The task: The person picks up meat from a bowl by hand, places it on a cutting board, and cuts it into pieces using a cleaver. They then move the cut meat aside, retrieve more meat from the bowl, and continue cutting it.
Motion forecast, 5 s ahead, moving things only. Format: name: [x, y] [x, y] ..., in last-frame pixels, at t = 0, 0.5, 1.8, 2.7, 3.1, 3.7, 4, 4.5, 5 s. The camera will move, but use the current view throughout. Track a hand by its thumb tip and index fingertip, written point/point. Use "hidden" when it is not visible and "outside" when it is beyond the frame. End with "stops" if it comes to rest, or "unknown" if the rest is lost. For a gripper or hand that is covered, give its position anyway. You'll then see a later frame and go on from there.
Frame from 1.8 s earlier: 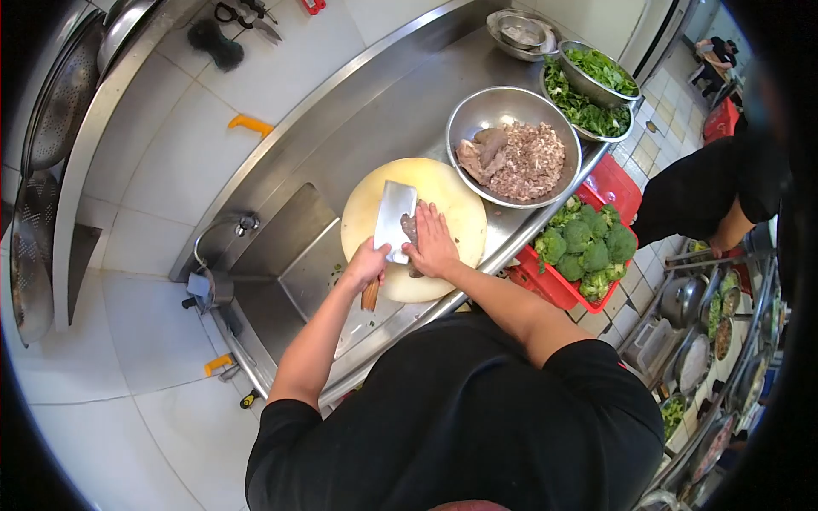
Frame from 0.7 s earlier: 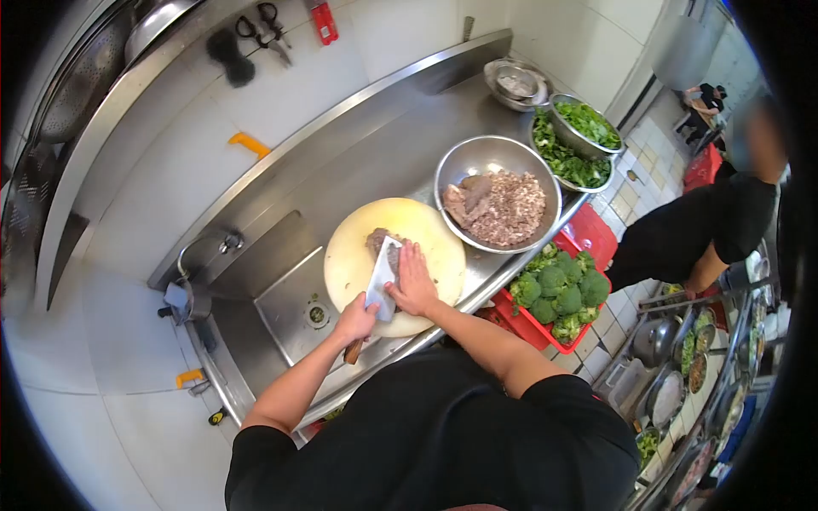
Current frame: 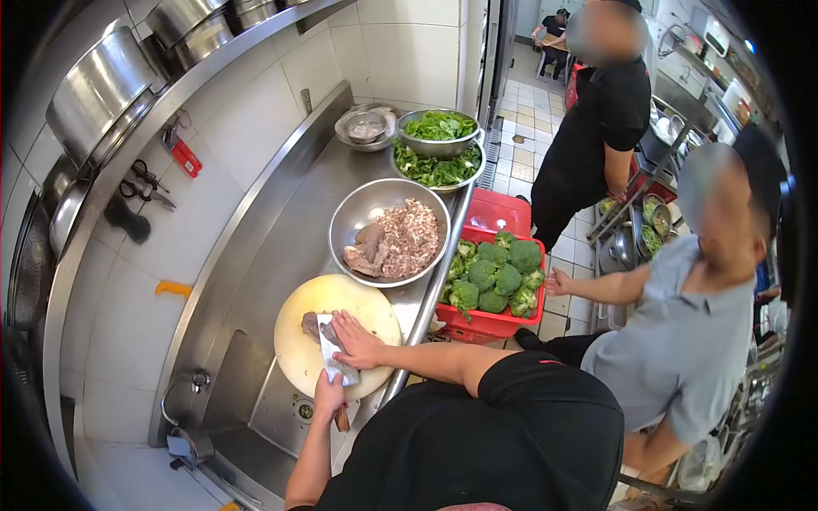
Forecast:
cleaver with wooden handle: [335, 358] [336, 362] [339, 347] [354, 390] [335, 416] [291, 367] [291, 366] [302, 360] [303, 343]
slice of meat: hidden hidden hidden hidden hidden [356, 307] [323, 283] [340, 292] [340, 292]
left hand: [339, 372]/[337, 372] [340, 378]/[337, 379] [349, 360]/[342, 362] [356, 405]/[349, 404] [327, 436]/[328, 434] [296, 382]/[294, 382] [298, 382]/[295, 383] [310, 375]/[311, 374] [309, 358]/[309, 359]
right hand: [333, 354]/[334, 318] [333, 356]/[334, 320] [334, 348]/[339, 313] [331, 350]/[336, 315] [333, 352]/[339, 319] [345, 303]/[341, 299] [310, 284]/[311, 284] [329, 339]/[325, 318] [321, 355]/[319, 320]

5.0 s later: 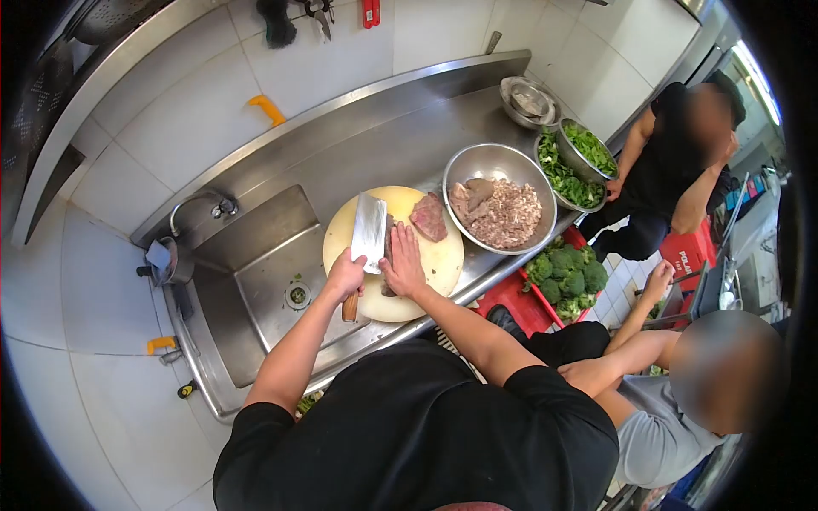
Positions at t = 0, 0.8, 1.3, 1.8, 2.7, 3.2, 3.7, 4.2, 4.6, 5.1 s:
cleaver with wooden handle: [368, 238] [373, 228] [363, 257] [375, 236] [373, 254] [383, 236] [382, 246] [379, 263] [376, 274] [380, 276]
left hand: [365, 256]/[361, 256] [370, 243]/[363, 243] [358, 276]/[353, 275] [372, 251]/[369, 252] [371, 270]/[370, 268] [384, 256]/[380, 256] [382, 265]/[377, 265] [379, 281]/[373, 279] [374, 292]/[369, 288] [378, 288]/[373, 285]

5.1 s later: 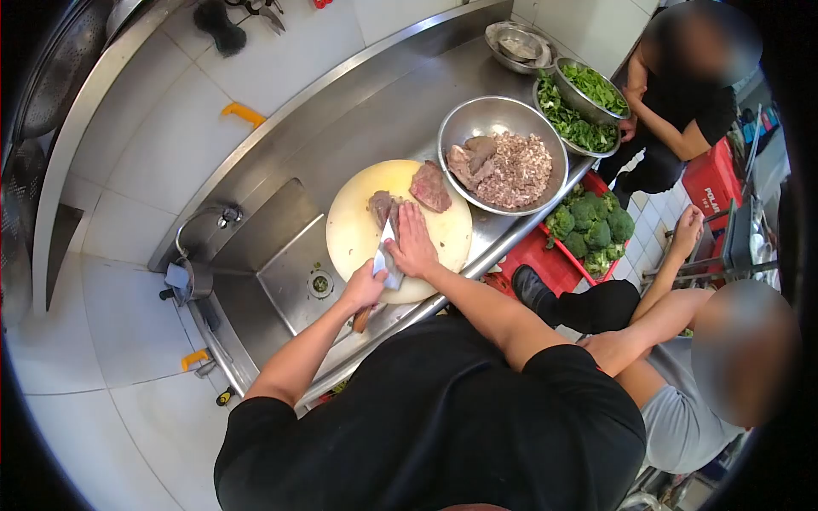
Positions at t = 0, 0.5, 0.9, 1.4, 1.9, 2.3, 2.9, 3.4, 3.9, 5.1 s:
cleaver with wooden handle: [386, 258] [392, 234] [391, 260] [346, 294] [343, 241] [343, 241] [361, 220] [362, 231] [365, 216] [363, 245]
slice of meat: hidden hidden hidden hidden [432, 206] [412, 191] [425, 188] stops
left hand: [385, 271]/[381, 268] [394, 259]/[385, 258] [393, 271]/[387, 271] [331, 313]/[332, 311] [343, 260]/[338, 263] [342, 261]/[335, 263] [362, 240]/[361, 241] [361, 251]/[358, 250] [365, 235]/[359, 237] [363, 262]/[362, 259]
right hand: [387, 240]/[404, 206] [387, 239]/[406, 205] [386, 238]/[406, 206] [390, 238]/[406, 207] [426, 195]/[428, 186] [403, 203]/[412, 168] [377, 239]/[389, 204] stops

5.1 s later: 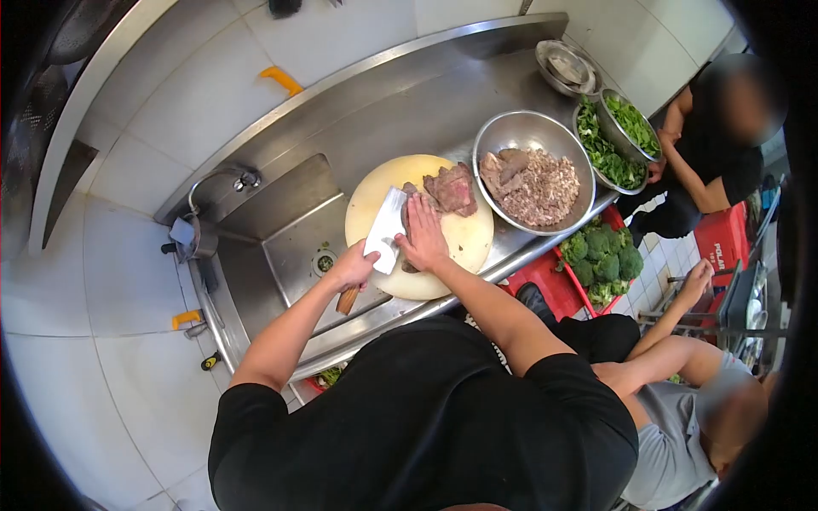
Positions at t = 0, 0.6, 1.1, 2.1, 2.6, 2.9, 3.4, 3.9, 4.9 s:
cleaver with wooden handle: [383, 235] [384, 242] [392, 241] [404, 224] [404, 227] [406, 233] [400, 266] [396, 269] [362, 226]
left hand: [381, 252]/[379, 248] [382, 258]/[382, 254] [392, 256]/[391, 253] [405, 244]/[397, 244] [405, 251]/[395, 245] [409, 256]/[398, 252] [395, 283]/[387, 279] [388, 291]/[382, 285] [357, 246]/[352, 242]

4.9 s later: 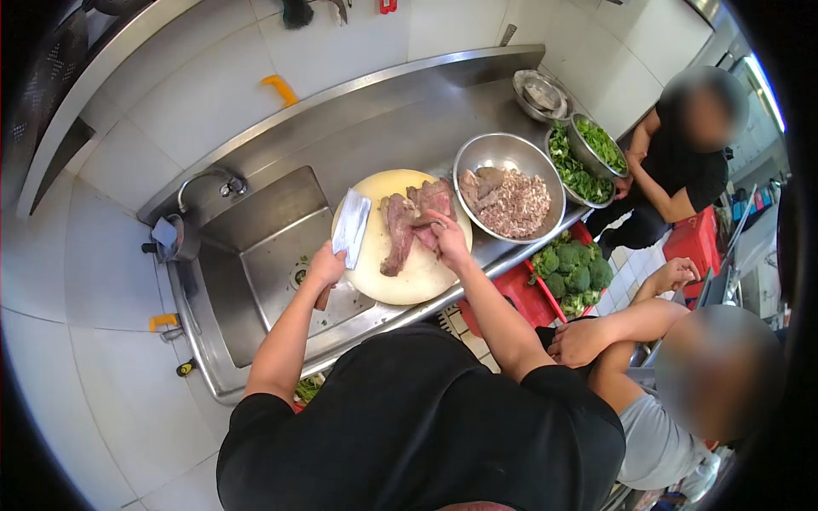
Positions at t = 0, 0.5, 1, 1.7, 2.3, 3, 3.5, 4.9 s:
cleaver with wooden handle: [349, 233] [350, 233] [376, 230] [397, 234] [369, 254] [350, 256] [347, 254] [375, 219]
long chunk of meat: [397, 234] [397, 234] [397, 234] [397, 234] [397, 234] [395, 228] [382, 248] [409, 228]
slice of meat: [427, 231] [433, 202] [432, 199] [427, 193] [433, 201] stops
left hand: [344, 251]/[338, 248] [343, 250]/[335, 249] [372, 252]/[371, 250] [392, 254]/[391, 253] [361, 273]/[360, 271] [347, 276]/[345, 276] [342, 272]/[343, 272] [372, 240]/[366, 241]
right hand: [431, 228]/[425, 213] [436, 182]/[426, 185] [431, 178]/[422, 181] [430, 171]/[420, 172] [430, 179]/[434, 158] [391, 244]/[405, 218] [386, 258]/[407, 231] [376, 243]/[394, 216]

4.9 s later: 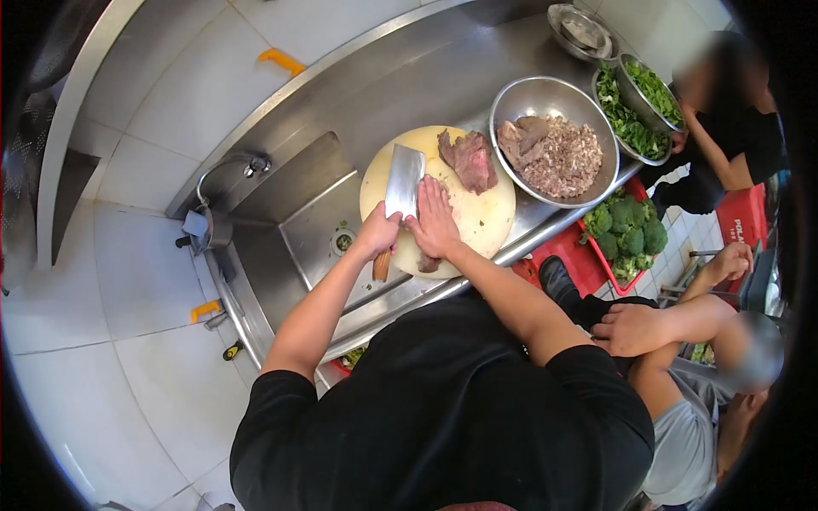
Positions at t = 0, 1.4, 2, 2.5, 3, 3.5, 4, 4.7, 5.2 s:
cleaver with wooden handle: [404, 188] [408, 197] [408, 205] [407, 241] [409, 233] [408, 246] [408, 263] [415, 260] [416, 266]
left hand: [401, 212]/[396, 212] [407, 224]/[403, 221] [407, 232]/[399, 231] [403, 263]/[392, 259] [410, 255]/[400, 251] [409, 260]/[406, 260] [408, 284]/[404, 280] [414, 279]/[406, 274] [415, 287]/[407, 285]

